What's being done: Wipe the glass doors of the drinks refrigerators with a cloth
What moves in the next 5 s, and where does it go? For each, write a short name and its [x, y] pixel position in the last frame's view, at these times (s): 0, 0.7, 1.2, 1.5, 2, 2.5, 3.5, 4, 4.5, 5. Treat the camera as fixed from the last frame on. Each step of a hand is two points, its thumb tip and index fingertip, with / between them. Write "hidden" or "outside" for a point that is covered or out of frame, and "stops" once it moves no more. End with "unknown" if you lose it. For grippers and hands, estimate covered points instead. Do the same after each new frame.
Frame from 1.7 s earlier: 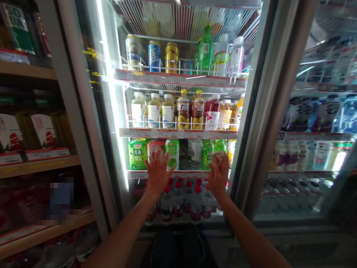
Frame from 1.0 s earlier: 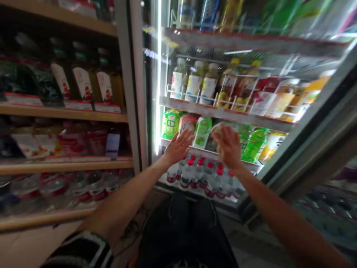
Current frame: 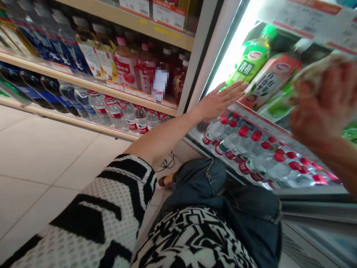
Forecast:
crumpled beige cloth: [312, 78] outside outside outside outside outside [279, 85] [280, 26] [238, 12] [314, 38]
left hand: [222, 104]/[237, 93] [221, 105]/[234, 84] [275, 126]/[296, 106] [274, 128]/[293, 105] [276, 128]/[297, 105] [272, 128]/[291, 109] [239, 102]/[248, 81] [220, 92]/[225, 70] [203, 90]/[203, 67] [237, 71]/[248, 36]
right hand: [300, 104]/[295, 92] [328, 105]/[340, 79] outside outside outside [342, 132]/outside [275, 104]/[272, 84] [265, 67]/[262, 39] [229, 50]/[221, 35] [297, 72]/[297, 44]

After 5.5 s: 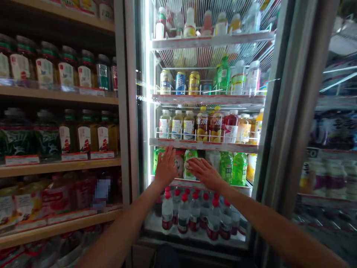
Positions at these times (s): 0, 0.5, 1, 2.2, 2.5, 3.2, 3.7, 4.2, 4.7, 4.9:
crumpled beige cloth: [190, 164] [207, 148] [248, 132] [238, 130] [225, 129] [232, 123] [200, 128] [210, 124] [184, 118] [168, 114]
left hand: [174, 164]/[175, 149] [185, 160]/[187, 147] [189, 160]/[189, 146] [183, 151]/[180, 138] [184, 151]/[180, 137] [185, 152]/[181, 139] [198, 144]/[201, 133] [215, 132]/[213, 120] [192, 124]/[188, 114] [172, 123]/[167, 113]
right hand: [197, 171]/[186, 166] [211, 160]/[203, 152] [244, 146]/[241, 134] [235, 140]/[235, 128] [226, 140]/[226, 128] [229, 135]/[231, 120] [201, 144]/[202, 129] [227, 139]/[230, 125] [226, 139]/[227, 127] [226, 139]/[227, 127]

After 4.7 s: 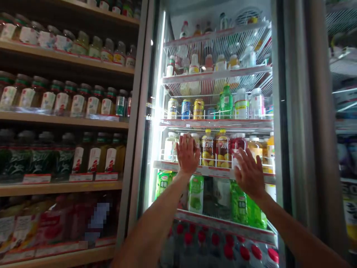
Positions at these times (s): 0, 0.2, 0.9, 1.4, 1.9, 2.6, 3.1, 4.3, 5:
crumpled beige cloth: [188, 141] [173, 137] [174, 140] [171, 140] [171, 144] [204, 153] [197, 154] [169, 147] [196, 151]
left hand: [197, 147]/[192, 137] [176, 146]/[172, 136] [179, 148]/[176, 137] [177, 146]/[171, 137] [177, 151]/[172, 141] [204, 165]/[207, 153] [198, 165]/[200, 154] [177, 154]/[172, 144] [198, 161]/[199, 151]

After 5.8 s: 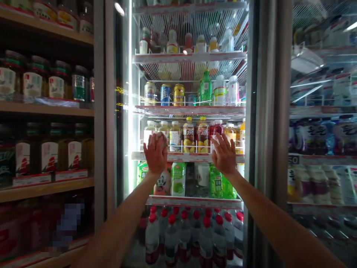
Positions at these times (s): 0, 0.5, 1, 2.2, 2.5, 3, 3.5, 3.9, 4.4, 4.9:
crumpled beige cloth: [160, 139] [148, 140] [151, 143] [163, 161] [138, 160] [136, 170] [137, 176] [155, 185] [150, 161] [155, 147]
left hand: [169, 148]/[167, 137] [157, 148]/[152, 137] [160, 151]/[155, 140] [166, 170]/[166, 161] [146, 166]/[142, 157] [143, 177]/[140, 167] [143, 182]/[142, 173] [157, 193]/[161, 184] [155, 169]/[155, 160] [163, 155]/[160, 145]
right hand: [214, 150]/[211, 138] [214, 150]/[211, 138] [214, 150]/[211, 138] [214, 150]/[211, 138] [213, 150]/[212, 138] [196, 165]/[192, 154] stops

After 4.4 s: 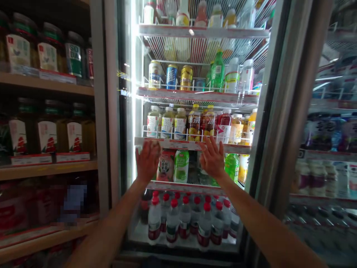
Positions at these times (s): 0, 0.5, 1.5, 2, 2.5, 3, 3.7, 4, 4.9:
crumpled beige cloth: [155, 147] [161, 132] [184, 114] [214, 120] [243, 126] [257, 145] [241, 153] [239, 183] [222, 178]
left hand: [160, 156]/[160, 146] [168, 141]/[165, 130] [190, 126]/[189, 114] [212, 131]/[217, 120] [240, 134]/[249, 127] [257, 155]/[267, 150] [235, 167]/[248, 164] [232, 189]/[243, 187] [216, 185]/[229, 183]
right hand: [202, 154]/[198, 141] [202, 154]/[198, 141] [235, 134]/[240, 120] [237, 136]/[241, 121] [259, 132]/[271, 113] [276, 130]/[288, 110] [263, 145]/[269, 129] [258, 155]/[260, 139] [247, 171]/[244, 156]

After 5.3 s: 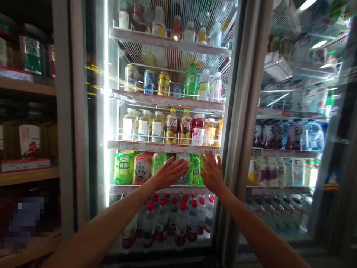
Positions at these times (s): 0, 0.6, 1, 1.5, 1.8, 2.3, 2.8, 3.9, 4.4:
crumpled beige cloth: [182, 166] [175, 151] [183, 147] [176, 143] [173, 138] [179, 147] [168, 137] [180, 137] [158, 126]
left hand: [180, 171]/[187, 167] [175, 160]/[180, 152] [183, 156]/[187, 147] [177, 151]/[181, 141] [173, 148]/[176, 137] [180, 155]/[184, 146] [172, 147]/[172, 137] [181, 145]/[185, 136] [165, 135]/[164, 125]
right hand: [203, 167]/[200, 154] [195, 160]/[192, 149] stops

